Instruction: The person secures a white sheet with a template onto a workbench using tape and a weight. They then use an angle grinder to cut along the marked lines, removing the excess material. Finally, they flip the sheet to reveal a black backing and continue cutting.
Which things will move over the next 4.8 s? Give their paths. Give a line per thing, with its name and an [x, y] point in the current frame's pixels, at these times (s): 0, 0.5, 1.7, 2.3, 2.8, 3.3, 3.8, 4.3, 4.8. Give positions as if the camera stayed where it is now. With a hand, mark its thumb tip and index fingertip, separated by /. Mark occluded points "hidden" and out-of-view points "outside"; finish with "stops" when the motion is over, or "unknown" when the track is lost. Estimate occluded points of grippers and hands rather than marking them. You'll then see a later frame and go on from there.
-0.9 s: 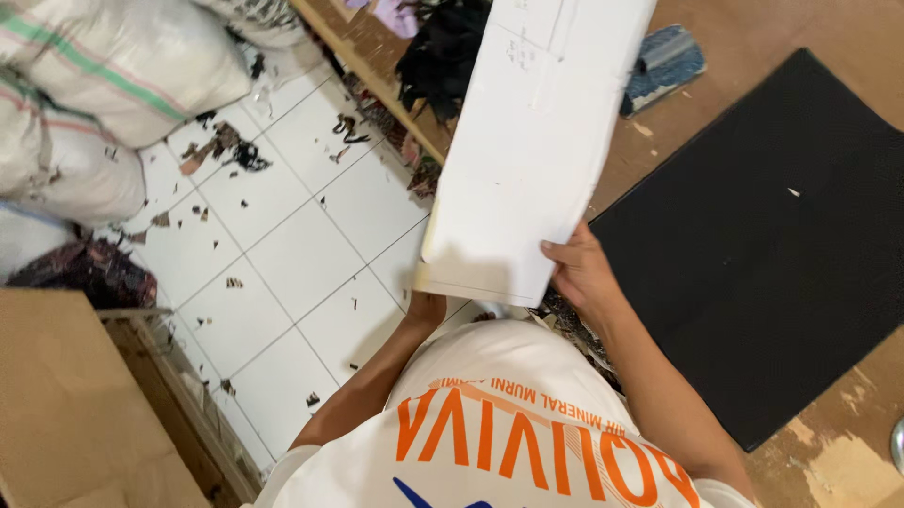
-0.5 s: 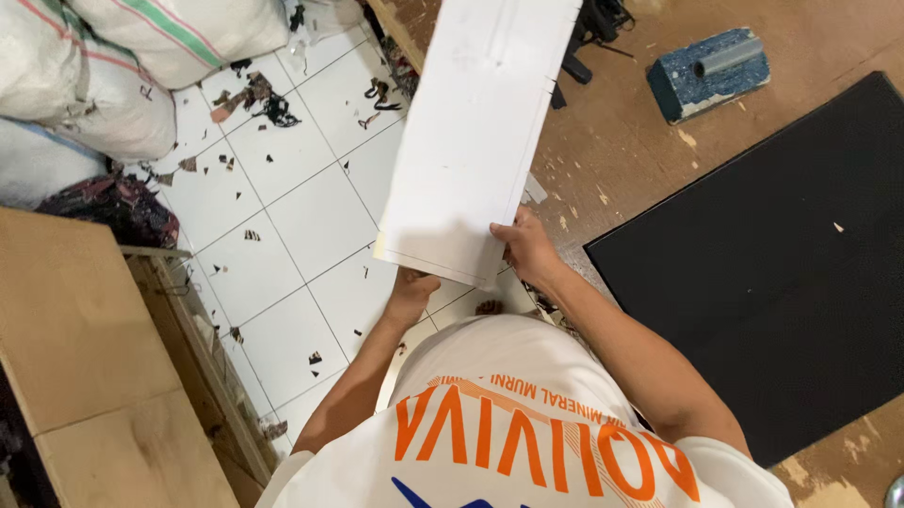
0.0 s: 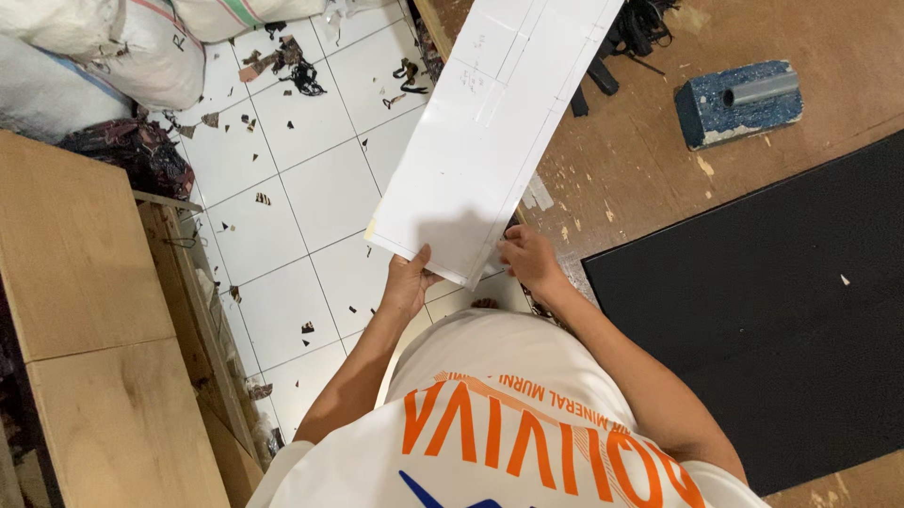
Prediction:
white paper template sheet: [487, 120] [485, 122] outside outside outside outside hidden hidden hidden
left hand: [427, 244]/[435, 236] [415, 233]/[420, 225] outside outside [477, 134]/[478, 102] [541, 256]/[552, 232] [538, 249]/[553, 225] [640, 306]/[651, 295] [782, 453]/[817, 441]
right hand: [502, 239]/[503, 234] [559, 223]/[570, 198] [554, 210]/[579, 194] [539, 218]/[560, 208] outside outside outside outside outside

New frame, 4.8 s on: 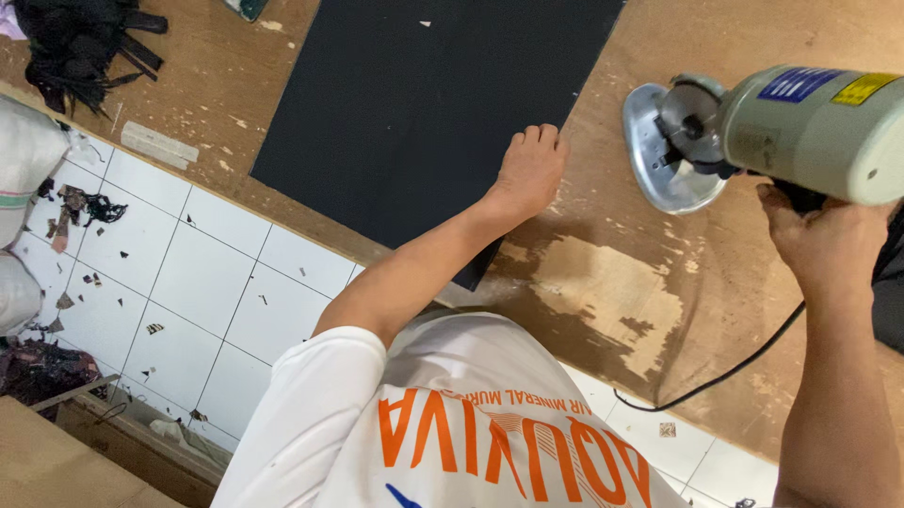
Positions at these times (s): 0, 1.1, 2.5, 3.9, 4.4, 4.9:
grey-green electric rotary cutter: [777, 134] [731, 112] [734, 92] [730, 82] stops
left hand: [545, 173]/[552, 141] [536, 139]/[542, 127] [559, 118]/[564, 124] [572, 111]/[574, 107] [574, 109]/[574, 103] [573, 112]/[576, 99]
right hand: [767, 201]/[805, 181] [729, 155]/[748, 136] [720, 142]/[730, 135] [714, 128]/[726, 116] stops

